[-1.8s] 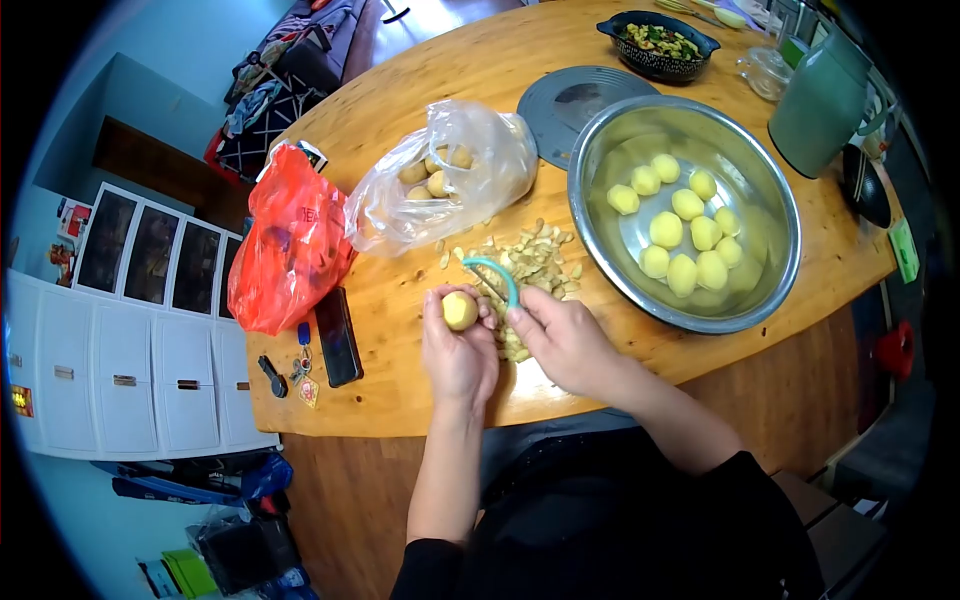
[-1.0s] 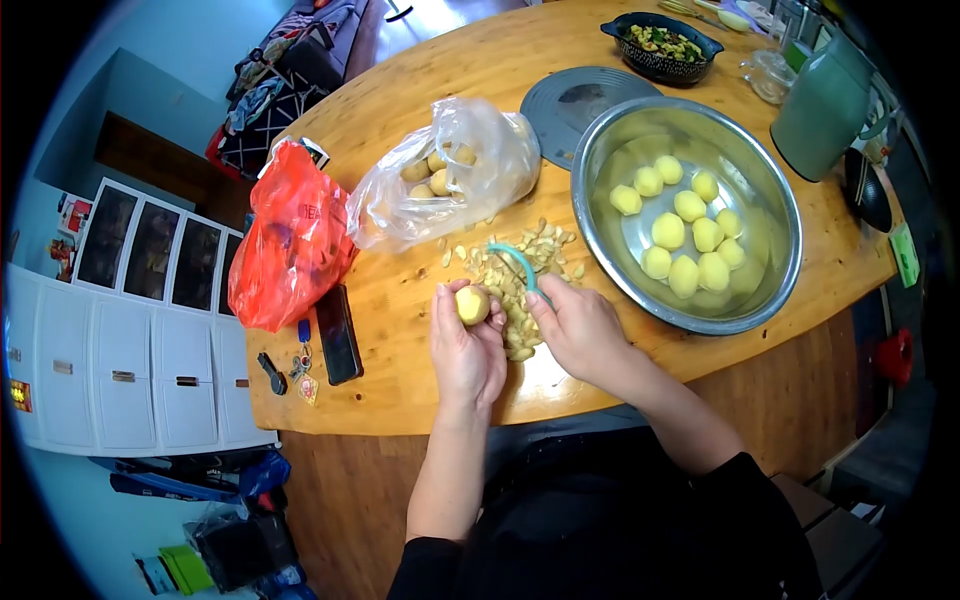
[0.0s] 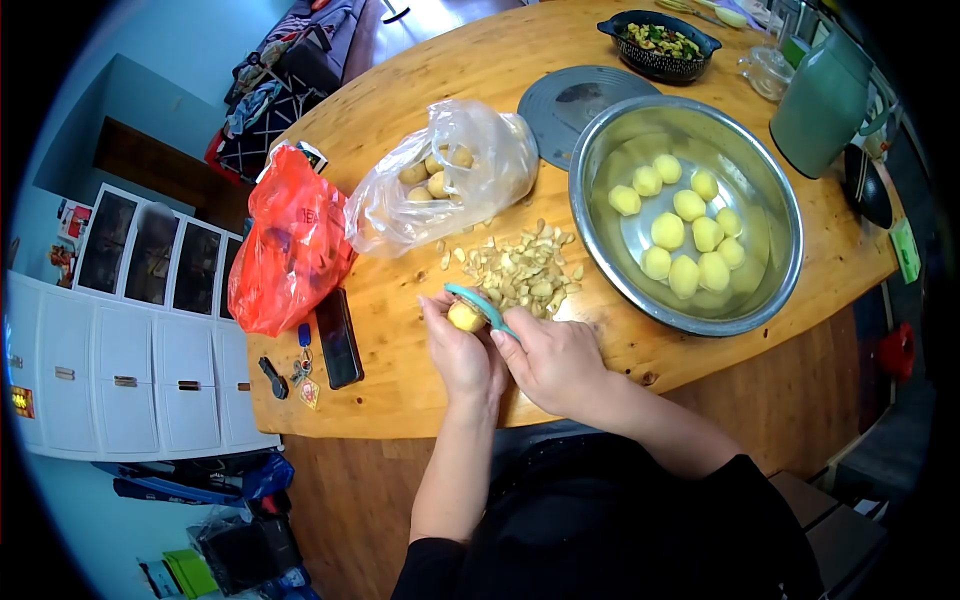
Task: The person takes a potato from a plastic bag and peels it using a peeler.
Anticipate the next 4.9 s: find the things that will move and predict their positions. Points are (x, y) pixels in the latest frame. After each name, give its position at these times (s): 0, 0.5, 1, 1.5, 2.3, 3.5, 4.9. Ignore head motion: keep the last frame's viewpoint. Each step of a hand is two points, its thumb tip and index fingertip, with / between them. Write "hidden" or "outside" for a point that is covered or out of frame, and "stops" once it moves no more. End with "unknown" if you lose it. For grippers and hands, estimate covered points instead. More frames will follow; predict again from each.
small yellow potato: (466, 315) (469, 315) (469, 316) (468, 302) (453, 299) (463, 304) (457, 299)
teal vegetable peeler: (480, 303) (511, 274) (476, 310) (499, 280) (497, 282) (504, 275) (506, 266)
left hand: (418, 300)/(457, 295) (435, 295)/(454, 299) (428, 294)/(455, 294) (423, 280)/(456, 285) (419, 279)/(443, 280) (426, 285)/(452, 289) (424, 279)/(453, 278)
right hand: (498, 338)/(515, 337) (523, 313)/(538, 314) (501, 341)/(519, 337) (518, 312)/(536, 315) (516, 316)/(532, 317) (518, 308)/(533, 314) (523, 302)/(536, 309)

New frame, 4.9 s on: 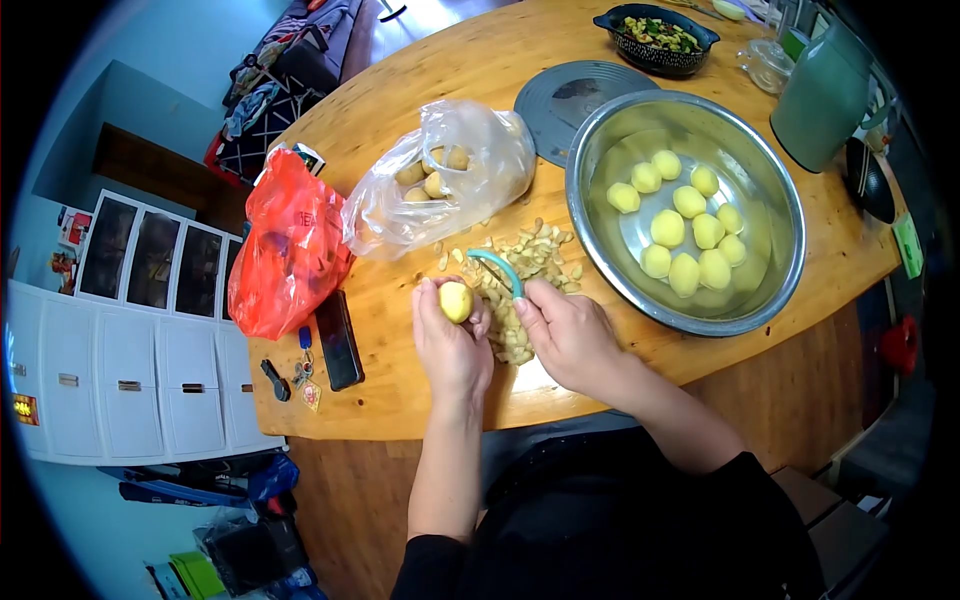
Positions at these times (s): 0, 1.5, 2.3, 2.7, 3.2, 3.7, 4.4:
small yellow potato: (454, 301) (466, 300) (463, 303) (472, 308) (466, 306) (455, 306) (473, 307)
teal vegetable peeler: (502, 267) (498, 273) (508, 266) (480, 298) (480, 298) (505, 269) (481, 294)
right hand: (520, 304)/(534, 310) (516, 312)/(529, 318) (522, 304)/(538, 308) (503, 328)/(519, 329) (501, 331)/(517, 331) (516, 305)/(528, 318) (502, 327)/(517, 326)

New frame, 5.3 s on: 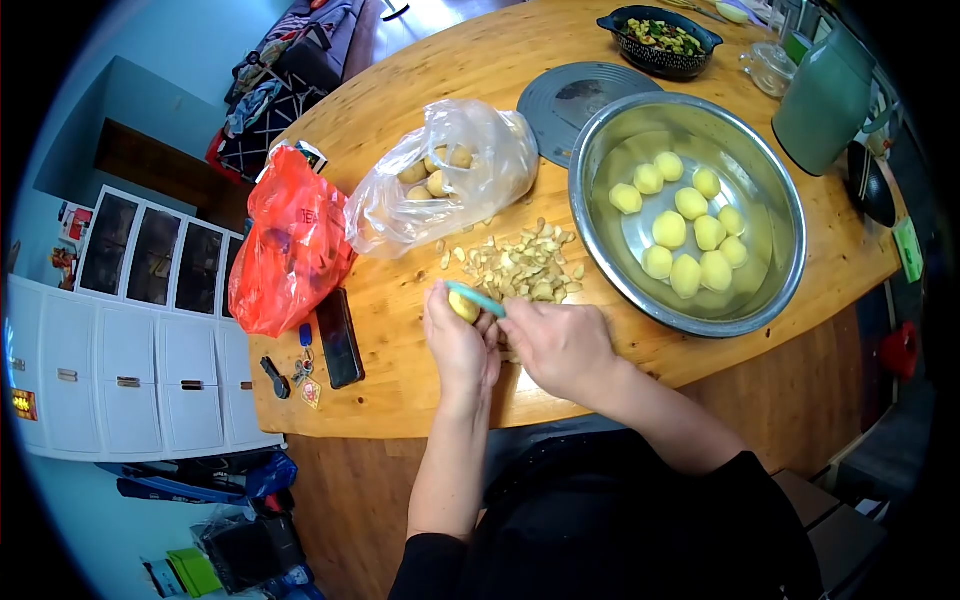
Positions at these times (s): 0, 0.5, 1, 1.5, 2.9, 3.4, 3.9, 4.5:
teal vegetable peeler: (480, 300) (475, 304) (487, 287) (483, 289) (495, 269) (505, 262) (474, 295) (505, 261)
right hand: (508, 323)/(523, 321) (500, 333)/(514, 331) (509, 321)/(525, 320) (505, 321)/(519, 319) (515, 301)/(530, 303) (517, 293)/(534, 296) (497, 326)/(516, 324) (519, 292)/(534, 295)

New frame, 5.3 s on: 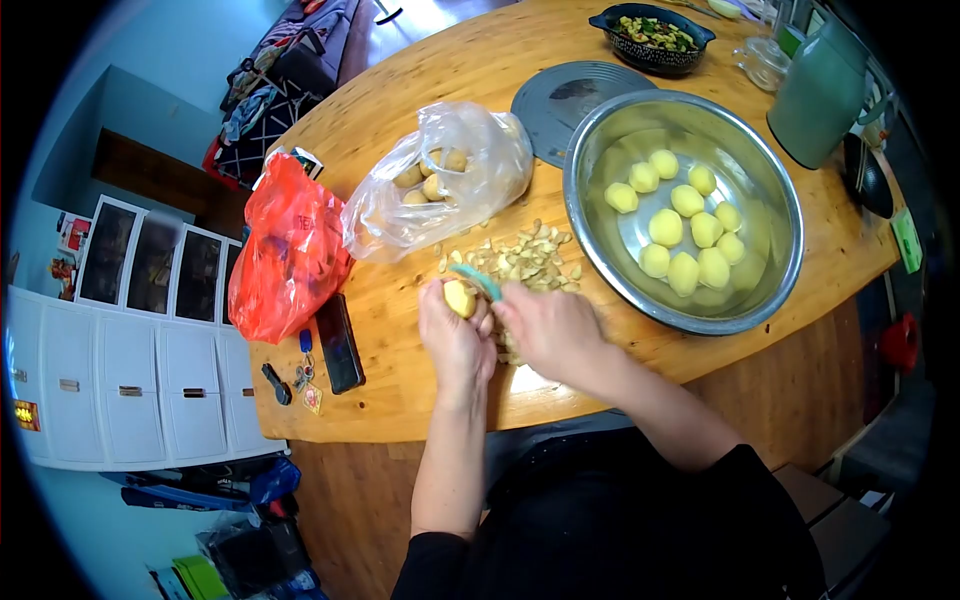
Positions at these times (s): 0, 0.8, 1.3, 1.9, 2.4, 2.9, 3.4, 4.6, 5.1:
teal vegetable peeler: (482, 279) (473, 293) (475, 294) (496, 268) (466, 310) (491, 275) (470, 313) (482, 287) (499, 270)
right hand: (502, 309)/(517, 308) (500, 320)/(517, 316) (499, 322)/(515, 320) (488, 303)/(507, 300) (493, 334)/(510, 328) (514, 304)/(529, 300) (500, 337)/(514, 328) (506, 317)/(521, 316) (511, 306)/(521, 314)

